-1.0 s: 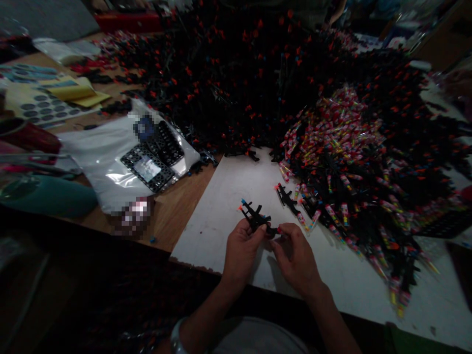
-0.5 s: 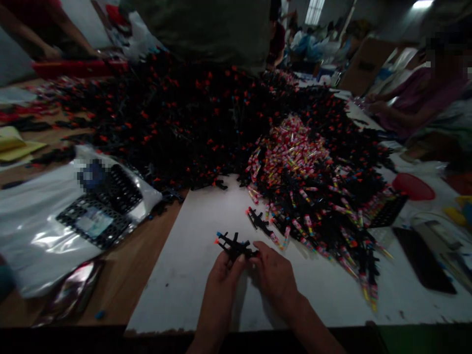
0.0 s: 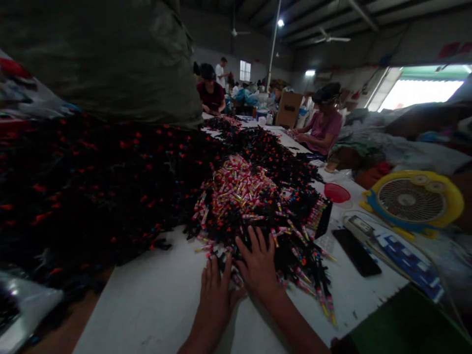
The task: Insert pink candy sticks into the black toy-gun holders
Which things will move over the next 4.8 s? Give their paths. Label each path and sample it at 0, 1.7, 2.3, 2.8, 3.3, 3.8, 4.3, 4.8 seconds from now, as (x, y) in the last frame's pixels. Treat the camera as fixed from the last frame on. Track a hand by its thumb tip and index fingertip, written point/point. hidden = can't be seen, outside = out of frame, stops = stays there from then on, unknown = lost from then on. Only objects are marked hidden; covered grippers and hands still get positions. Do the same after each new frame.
black perforated holder rack: (320, 216) hidden (182, 339) (181, 333) stops
black toy gun with candy stick: hidden hidden hidden hidden (233, 295) outside hidden hidden
black toy gun with candy stick: hidden hidden hidden hidden hidden hidden (244, 263) (210, 261)
left hand: (239, 284)/(231, 258) (222, 297)/(206, 262) (175, 343)/(174, 321) outside/(136, 327) (196, 259)/(198, 241) (198, 256)/(203, 247) (196, 255)/(203, 249) (191, 253)/(200, 237)

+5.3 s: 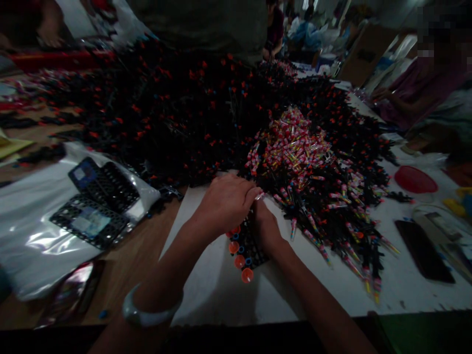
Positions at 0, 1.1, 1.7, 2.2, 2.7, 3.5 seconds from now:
black toy gun with candy stick: hidden hidden hidden hidden (296, 204) (259, 202)
left hand: (262, 190)/(256, 194) (257, 186)/(260, 173) (262, 204)/(264, 187) (266, 201)/(267, 194) (267, 197)/(267, 190) (274, 204)/(267, 188)
right hand: (252, 208)/(248, 202) (258, 197)/(253, 193) (257, 207)/(256, 208) (262, 218)/(267, 212) (276, 218)/(277, 217) (246, 230)/(241, 228)

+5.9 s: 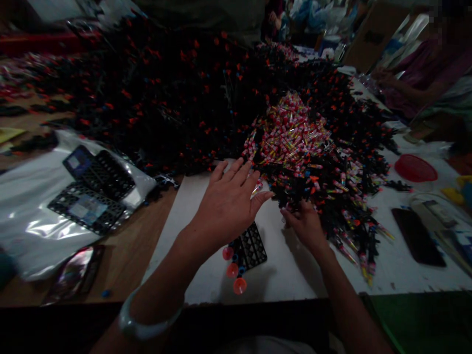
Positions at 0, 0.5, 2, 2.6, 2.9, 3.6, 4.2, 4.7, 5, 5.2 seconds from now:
black toy gun with candy stick: hidden hidden hidden (299, 197) (272, 207) (256, 273) (257, 277) stops
black toy gun with candy stick: hidden hidden hidden hidden hidden hidden (289, 211) (266, 222) (252, 233) hidden
left hand: (271, 195)/(263, 175) (268, 191)/(263, 171) (267, 190)/(265, 182) (265, 190)/(265, 186) (265, 190)/(264, 188) (267, 188)/(265, 185) (268, 189)/(266, 184) (269, 189)/(265, 183) (271, 192)/(266, 185) (272, 194)/(268, 173)

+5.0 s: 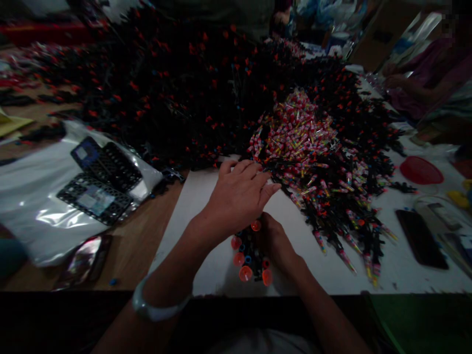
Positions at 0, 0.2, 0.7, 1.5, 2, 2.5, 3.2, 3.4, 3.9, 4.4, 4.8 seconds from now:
black toy gun with candy stick: hidden (296, 189) (291, 200) hidden hidden hidden hidden hidden hidden hidden hidden
black toy gun with candy stick: hidden hidden hidden (313, 222) (282, 214) (262, 236) hidden hidden hidden hidden hidden
black toy gun with candy stick: hidden hidden hidden hidden (331, 237) (331, 237) (286, 220) (285, 224) (277, 236) hidden hidden
left hand: (280, 186)/(273, 179) (281, 188)/(276, 167) (278, 191)/(280, 177) (276, 192)/(280, 183) (276, 192)/(280, 183) (287, 200)/(283, 177) (283, 197)/(283, 182) (283, 196)/(284, 181) (281, 194)/(283, 180) (282, 191)/(283, 176) (297, 212)/(285, 178)
right hand: (264, 218)/(259, 214) (290, 203)/(290, 198) (266, 210)/(268, 207) (318, 237)/(322, 236) (258, 224)/(259, 224) (268, 233)/(264, 228) (262, 232)/(261, 228) (263, 234)/(261, 231) (257, 236)/(252, 234) unknown

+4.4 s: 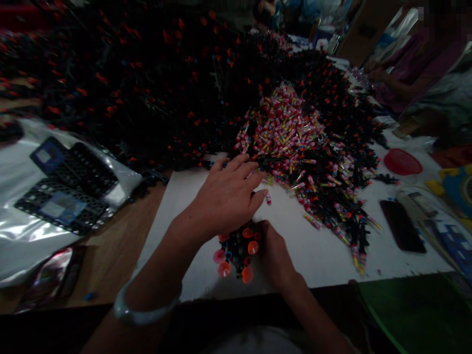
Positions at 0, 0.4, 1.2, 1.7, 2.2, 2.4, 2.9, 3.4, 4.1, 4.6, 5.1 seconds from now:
black toy gun with candy stick: hidden (330, 221) (252, 245) hidden hidden hidden hidden hidden hidden hidden hidden
black toy gun with candy stick: hidden hidden (369, 241) (345, 221) (294, 215) (275, 226) (286, 236) hidden hidden hidden hidden
black toy gun with candy stick: hidden hidden hidden hidden hidden hidden hidden hidden (324, 240) (265, 203) hidden
left hand: (268, 190)/(269, 174) (283, 211)/(270, 176) (277, 198)/(274, 174) (276, 192)/(278, 170) (281, 207)/(271, 176) (276, 204)/(270, 179) (272, 202)/(271, 180) (275, 203)/(270, 180) (271, 184)/(266, 165) stops

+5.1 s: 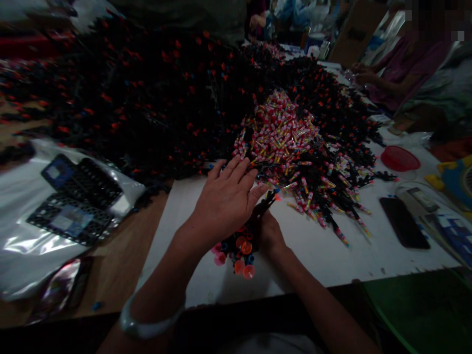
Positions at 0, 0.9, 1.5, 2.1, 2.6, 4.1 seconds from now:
black toy gun with candy stick: hidden (271, 188) (272, 214) hidden hidden hidden
black toy gun with candy stick: hidden hidden (264, 190) (265, 189) (274, 208) hidden
left hand: (266, 189)/(261, 173) (254, 190)/(254, 177) (253, 191)/(253, 178) (266, 196)/(254, 175) (263, 193)/(254, 175) (266, 203)/(260, 182)

